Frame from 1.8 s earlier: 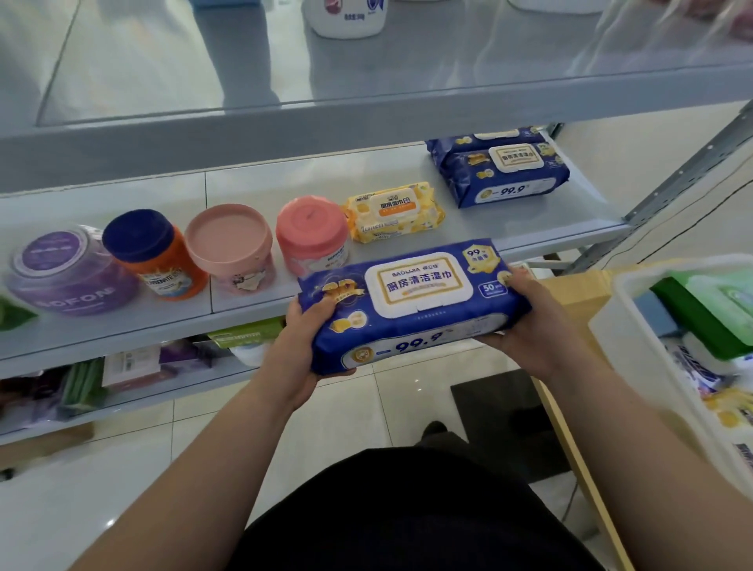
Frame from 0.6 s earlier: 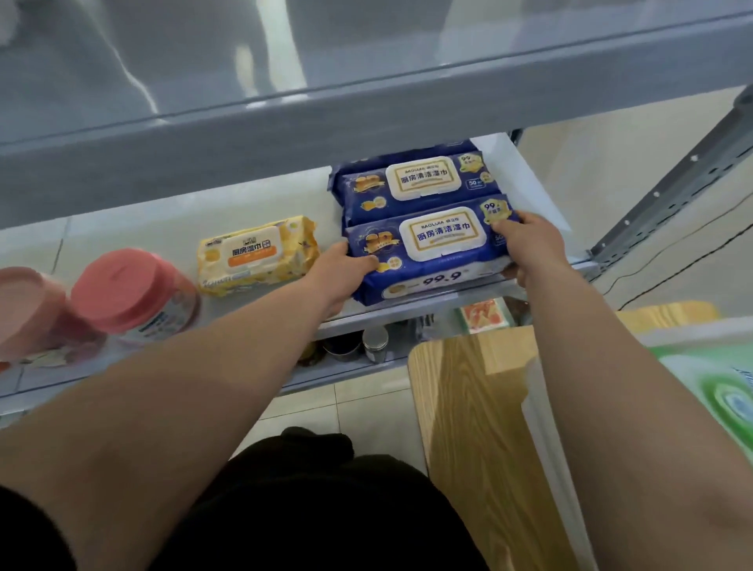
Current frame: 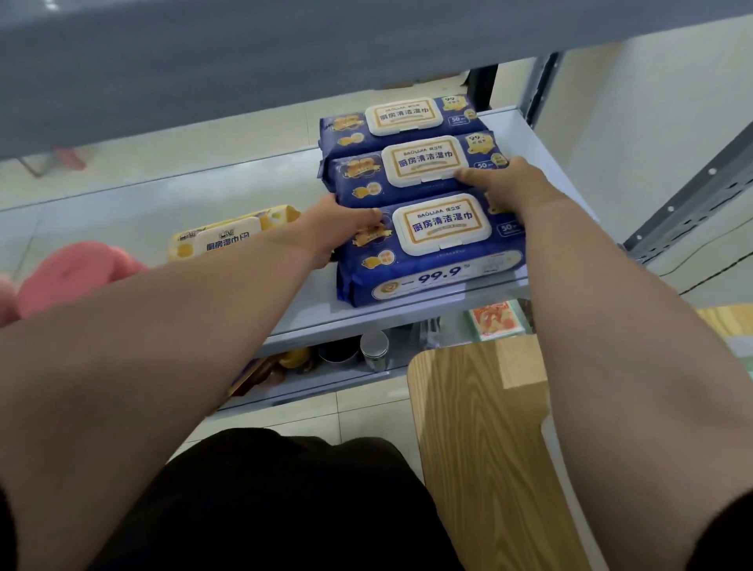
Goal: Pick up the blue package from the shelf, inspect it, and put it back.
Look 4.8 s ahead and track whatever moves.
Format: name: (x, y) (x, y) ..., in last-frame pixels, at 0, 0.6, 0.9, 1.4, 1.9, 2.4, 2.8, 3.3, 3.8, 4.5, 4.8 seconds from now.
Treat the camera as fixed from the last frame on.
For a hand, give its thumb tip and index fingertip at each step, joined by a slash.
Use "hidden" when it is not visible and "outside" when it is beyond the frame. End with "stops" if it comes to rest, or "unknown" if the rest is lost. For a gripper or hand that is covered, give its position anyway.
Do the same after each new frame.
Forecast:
blue kitchen wipes pack: (416, 168) (414, 141) (394, 193) (350, 331) outside outside outside outside outside outside outside
left hand: (390, 215)/(375, 205) (334, 180)/(338, 162) (278, 210)/(285, 202) (235, 320)/(233, 310) outside/(72, 494) outside/(95, 480) outside/(207, 498) (248, 568)/outside outside outside outside
right hand: (453, 164)/(484, 169) (476, 100)/(500, 105) (481, 154)/(499, 160) (462, 334)/(494, 339) outside/(233, 480) outside/(292, 515) (363, 499)/(356, 457) (361, 565)/(317, 456) (377, 483)/(309, 444) outside/(165, 500) outside/(102, 537)

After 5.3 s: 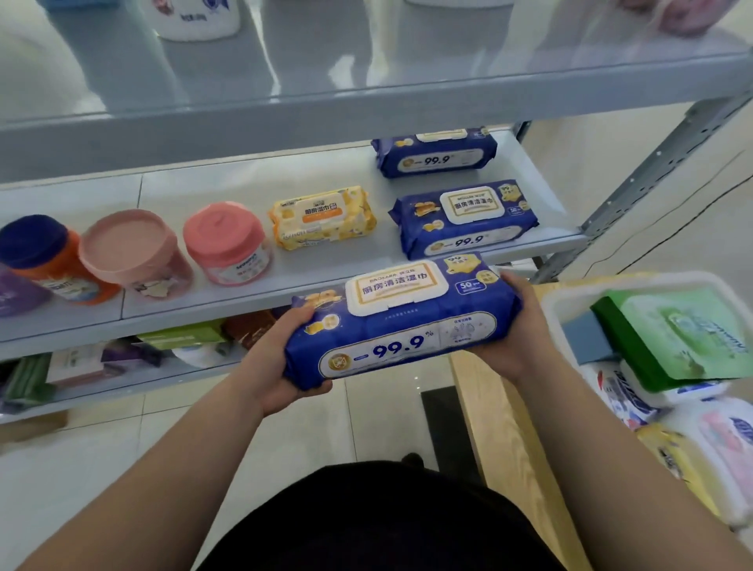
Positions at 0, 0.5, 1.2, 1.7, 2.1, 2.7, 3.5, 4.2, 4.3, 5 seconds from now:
blue kitchen wipes pack: (402, 318) (460, 216) (450, 159) (447, 170) stops
blue kitchen wipes pack: (435, 151) (435, 151) (435, 141) (436, 134) (438, 131) (421, 130) (428, 245) (372, 367) (365, 366) (305, 324)
left hand: (320, 311)/(330, 325) (408, 218)/(391, 212) (404, 148)/(405, 157) (417, 145)/(386, 141) (404, 149)/(392, 135) (369, 129)/(361, 130) (359, 244)/(351, 241) (279, 368)/(310, 392) (260, 350)/(292, 372) (302, 376)/(277, 306)
right hand: (494, 272)/(464, 277) (524, 183)/(514, 189) (508, 133)/(499, 147) (473, 134)/(493, 132) (472, 140)/(485, 136) (480, 110)/(484, 112) (507, 236)/(510, 230) (410, 363)/(401, 329) (401, 362)/(397, 337) (337, 320)/(335, 296)

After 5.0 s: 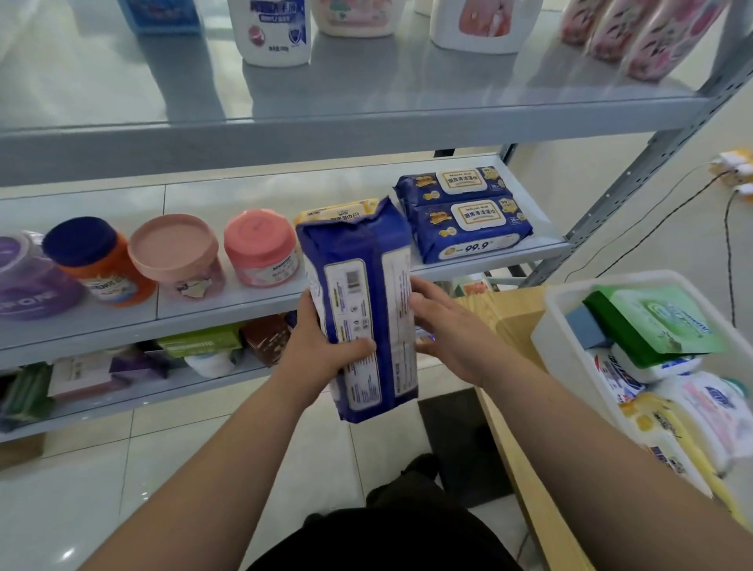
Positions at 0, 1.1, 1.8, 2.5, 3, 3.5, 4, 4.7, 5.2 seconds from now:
blue kitchen wipes pack: (360, 308) (353, 376) (336, 335) (302, 364) (348, 328) (420, 299) (454, 278) (497, 254) (490, 249)
left hand: (374, 346)/(338, 291) (292, 404)/(334, 378) (253, 344)/(263, 342) (235, 398)/(292, 396) (269, 342)/(270, 327) (389, 357)/(368, 264) (413, 281)/(397, 261) (457, 249)/(447, 256) (453, 246)/(447, 254)
right hand: (402, 298)/(394, 279) (435, 291)/(392, 295) (443, 307)/(418, 302) (393, 311)/(387, 305) (447, 298)/(424, 302) (494, 283)/(474, 277) (502, 253)/(500, 258) (530, 236)/(537, 243) (524, 229)/(530, 237)

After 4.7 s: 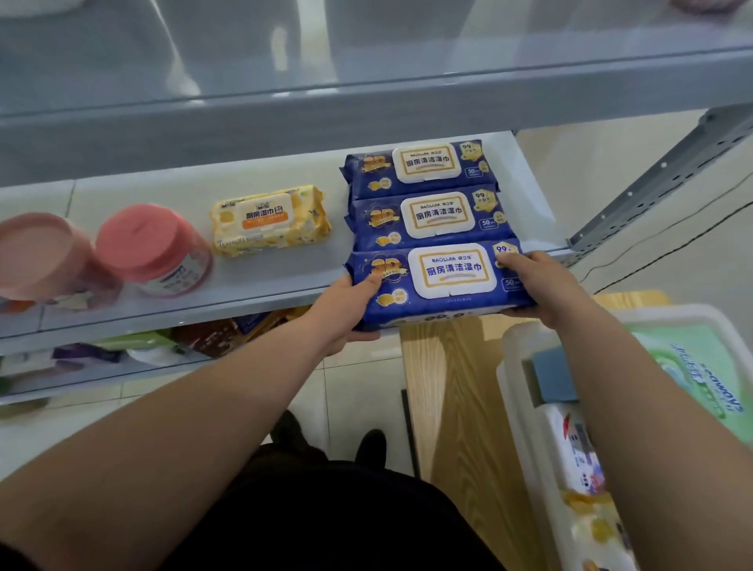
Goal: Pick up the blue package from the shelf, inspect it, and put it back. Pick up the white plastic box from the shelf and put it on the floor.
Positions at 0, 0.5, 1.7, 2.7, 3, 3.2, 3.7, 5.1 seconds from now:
blue kitchen wipes pack: (440, 280) (437, 269) (438, 219) (440, 218) (451, 218) stops
left hand: (381, 273)/(375, 278) (384, 265)/(379, 273) (390, 215)/(384, 226) (401, 251)/(398, 207) (355, 264)/(360, 219) (279, 279)/(285, 232) (161, 269)/(133, 222) (212, 318)/(213, 269)
right hand: (494, 255)/(507, 263) (492, 242)/(504, 250) (486, 199)/(498, 202) (444, 227)/(470, 195) (417, 230)/(428, 190) (328, 239)/(323, 193) (259, 262)/(247, 217) (277, 295)/(274, 252)

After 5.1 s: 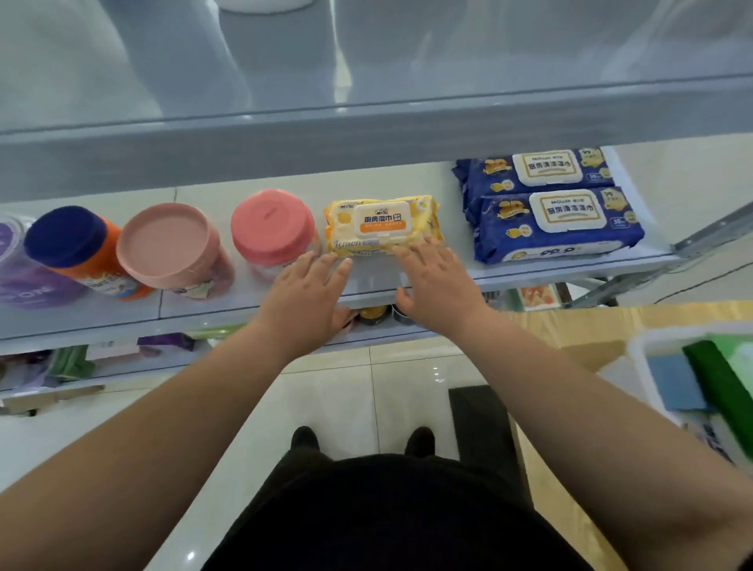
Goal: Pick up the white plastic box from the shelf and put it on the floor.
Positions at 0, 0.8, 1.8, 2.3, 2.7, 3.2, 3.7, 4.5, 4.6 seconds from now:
white plastic box of cleaning products: (712, 406) (712, 406) (712, 406) outside outside outside outside outside (725, 565)
left hand: (341, 312)/(338, 264) (519, 465)/(561, 417) outside outside outside/(725, 331) (732, 328)/(695, 334) (734, 328)/(689, 335) (568, 367)/(535, 374) (546, 366)/(519, 373)
right hand: (403, 292)/(398, 249) (558, 500)/(598, 456) outside outside outside outside outside outside outside

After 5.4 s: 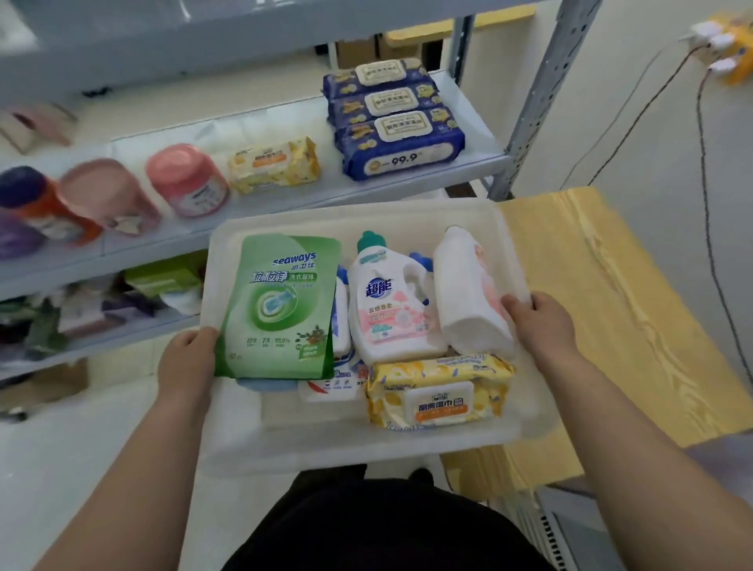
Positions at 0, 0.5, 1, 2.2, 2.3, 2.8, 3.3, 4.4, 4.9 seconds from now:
white plastic box of cleaning products: (371, 333) (240, 405) (53, 511) (108, 515) (128, 507) (185, 482) (189, 478) (194, 491) (212, 475)
left hand: (212, 331)/(217, 345) (52, 510)/(66, 528) outside outside outside (195, 564)/(192, 558) (198, 556)/(212, 554) (206, 533)/(201, 538) (260, 495)/(260, 498)
right hand: (507, 295)/(517, 317) (362, 305)/(380, 318) (164, 341)/(190, 349) (116, 406)/(116, 404) (132, 407)/(131, 408) (185, 409)/(185, 406) (183, 410)/(177, 405) (207, 414)/(194, 415) (230, 409)/(223, 406)

